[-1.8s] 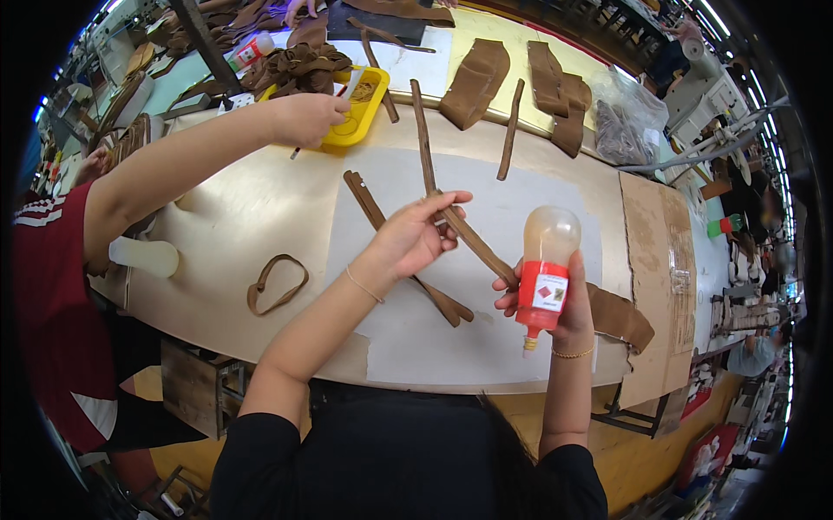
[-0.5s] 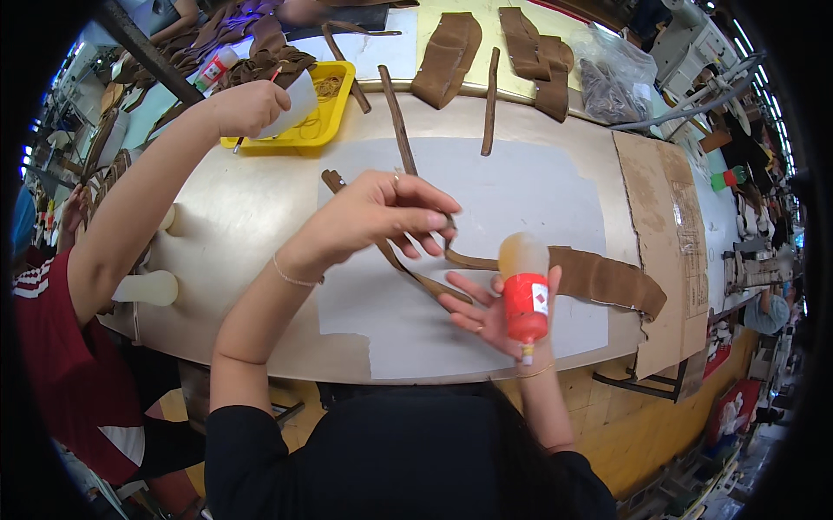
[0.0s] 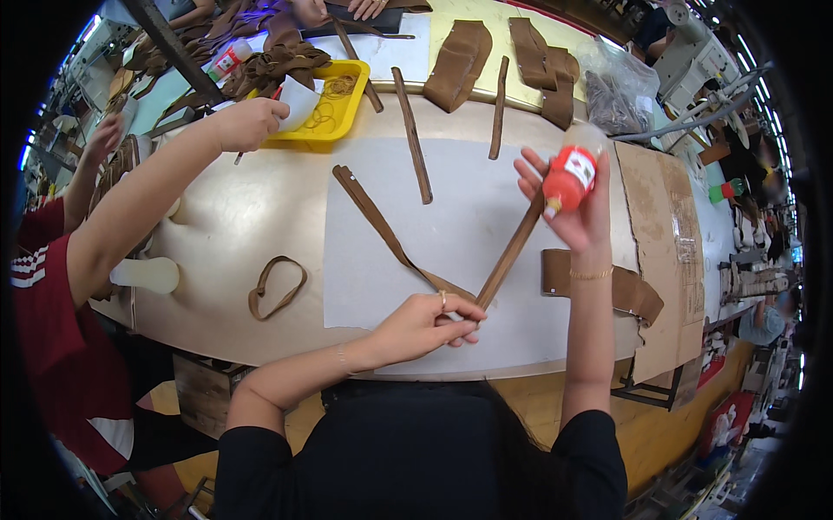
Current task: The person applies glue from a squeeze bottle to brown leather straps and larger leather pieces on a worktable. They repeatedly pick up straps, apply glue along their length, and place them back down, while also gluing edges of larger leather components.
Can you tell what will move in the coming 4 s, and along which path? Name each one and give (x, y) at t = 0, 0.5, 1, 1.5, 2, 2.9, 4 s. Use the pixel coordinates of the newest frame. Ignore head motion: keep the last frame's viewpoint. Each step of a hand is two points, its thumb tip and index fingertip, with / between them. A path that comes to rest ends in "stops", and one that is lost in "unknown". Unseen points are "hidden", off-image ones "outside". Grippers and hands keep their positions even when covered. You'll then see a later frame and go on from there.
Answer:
glue squeeze bottle with red label: (574, 166) (466, 114) (518, 97) (480, 100) (468, 104) (480, 108) (498, 155)
narrow brown leather strap: (512, 253) (482, 221) (479, 221) (481, 230) stops
left hand: (471, 325)/(482, 318) (501, 298)/(510, 294) (506, 320)/(510, 313) (462, 185)/(458, 161) stops
right hand: (610, 154)/(549, 147) (478, 89)/(450, 113) (536, 86)/(504, 90) (461, 107)/(471, 102) (449, 119)/(461, 106) (460, 116)/(473, 109) (477, 164)/(490, 154)

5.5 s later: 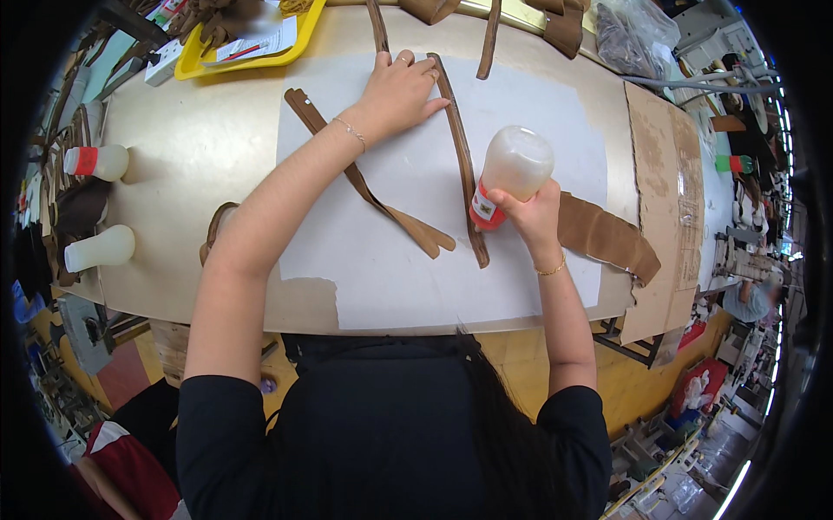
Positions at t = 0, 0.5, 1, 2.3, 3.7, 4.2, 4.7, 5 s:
glue squeeze bottle with red label: (510, 174) (516, 204) (543, 243) (599, 188) (603, 180) (584, 165) (314, 213) (324, 214)
narrow brown leather strap: (463, 153) (466, 157) (464, 157) (456, 159) (448, 22) stops
curled brown leather strap: (217, 225) (217, 225) (217, 225) (217, 225) (217, 225) (214, 228) (275, 241) (205, 248)
left hand: (440, 101)/(432, 71) (441, 101)/(430, 72) (440, 99)/(429, 73) (430, 69)/(428, 56) (212, 122)/(214, 125) (214, 200)/(212, 199) (276, 251)/(275, 240) (167, 253)/(159, 243)
right hand: (486, 190)/(497, 170) (488, 223)/(501, 199) (562, 254)/(536, 228) (628, 198)/(597, 171) (627, 189)/(596, 163) (617, 169)/(580, 146) (340, 187)/(277, 216) (356, 181)/(289, 231)

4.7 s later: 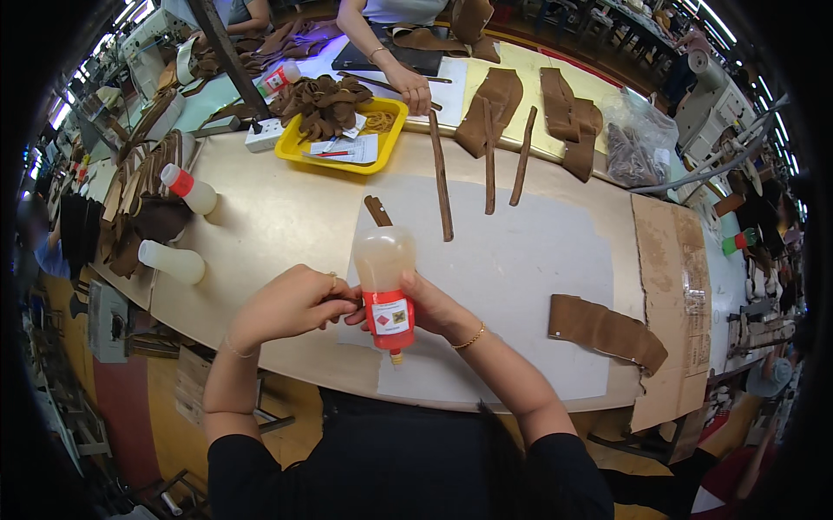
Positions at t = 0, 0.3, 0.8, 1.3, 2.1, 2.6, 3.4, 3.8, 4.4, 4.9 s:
glue squeeze bottle with red label: (387, 287) (394, 290) (564, 338) (566, 364) (612, 329) (593, 290) (576, 216) (575, 203) (566, 244) (565, 265)
curled brown leather strap: (357, 299) (320, 281) (481, 291) (506, 294) (494, 283) (491, 274) (490, 268) (490, 271) stops
left hand: (350, 310)/(349, 304) (296, 273)/(290, 265) (441, 240)/(420, 229) (471, 221)/(463, 221) (463, 209)/(457, 204) (461, 201)/(454, 195) (452, 217)/(457, 205) (458, 207)/(462, 196) (476, 203)/(476, 198) (530, 231)/(524, 224)
right hand: (411, 270)/(355, 286) (422, 269)/(362, 299) (596, 328)/(534, 338) (587, 350)/(548, 363) (637, 324)/(594, 326) (623, 286)/(583, 282) (593, 221)/(571, 207) (599, 203)/(570, 195) (596, 241)/(553, 231) (603, 263)/(537, 240)

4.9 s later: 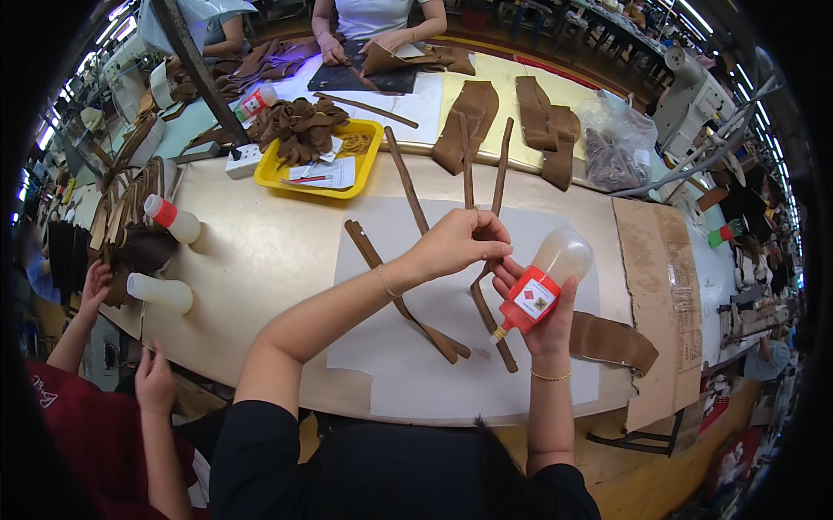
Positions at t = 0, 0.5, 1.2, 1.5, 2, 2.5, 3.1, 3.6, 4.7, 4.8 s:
glue squeeze bottle with red label: (545, 279) (583, 290) (681, 298) (648, 305) (633, 312) (552, 328) (581, 255) (468, 164) stops
curled brown leather strap: (478, 292) (489, 309) (559, 249) (541, 241) (522, 250) (473, 271) (468, 283) stops
left hand: (508, 249)/(503, 242) (512, 320)/(516, 284) (467, 235)/(477, 230) (449, 189)/(458, 176) (418, 158)/(416, 141) (424, 198)/(458, 167) (425, 215)/(439, 205) (435, 237)/(440, 221) stops
right hand: (583, 276)/(517, 256) (630, 280)/(558, 276) (720, 300)/(664, 281) (687, 302)/(635, 292) (668, 306)/(618, 302) (577, 313)/(527, 328) (599, 258)/(562, 248) (449, 172)/(461, 164) stops

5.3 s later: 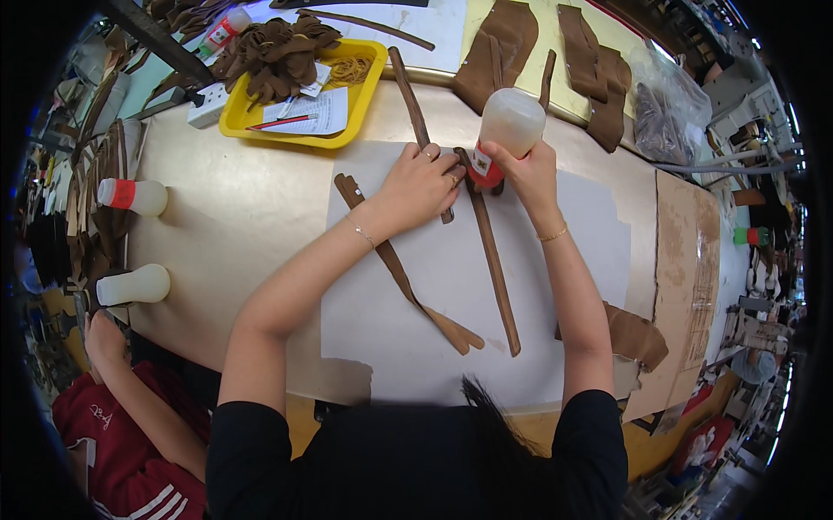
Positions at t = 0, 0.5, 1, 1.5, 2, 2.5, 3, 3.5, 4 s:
glue squeeze bottle with red label: (506, 135) (516, 174) (523, 213) (533, 251) (550, 291) (561, 294) (562, 328) (585, 335) (624, 298)
left hand: (452, 191)/(459, 171) (450, 188)/(458, 171) (449, 184)/(458, 168) (449, 180)/(456, 164) (448, 178)/(455, 160) (448, 177)/(455, 158) (447, 175)/(454, 157) (445, 159)/(447, 143) (448, 155)/(440, 139)
right hand: (480, 144)/(497, 134) (489, 187)/(505, 171) (497, 232)/(512, 209) (509, 268)/(522, 246) (523, 306)/(539, 283) (537, 310)/(547, 287) (537, 344)/(551, 316) (610, 348)/(576, 317) (653, 312)/(620, 280)

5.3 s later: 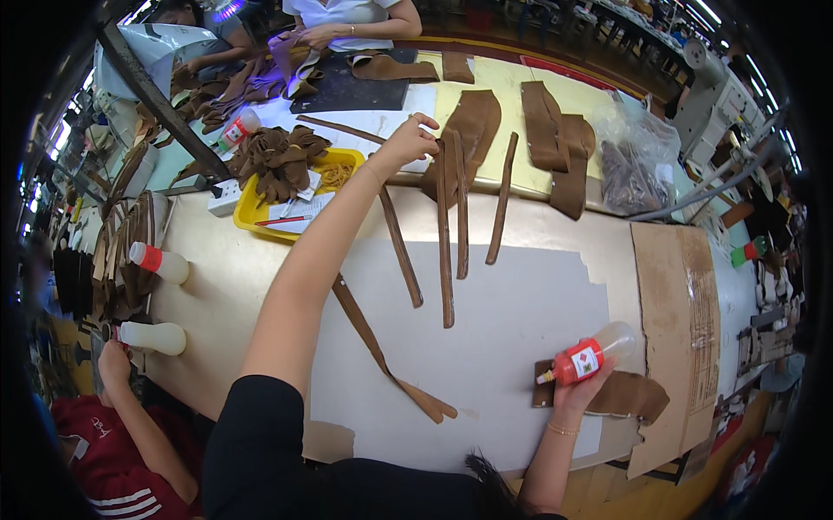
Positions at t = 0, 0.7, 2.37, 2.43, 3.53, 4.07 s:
glue squeeze bottle with red label: (594, 355) (591, 353) (572, 310) stops
left hand: (437, 150)/(435, 131) (409, 186)/(397, 185) (287, 272)/(297, 271) (287, 273)/(294, 270) (294, 272)/(299, 276) (297, 275)/(299, 266)
right hand: (619, 358)/(588, 340) (619, 358)/(586, 340) (604, 305)/(568, 297) stops

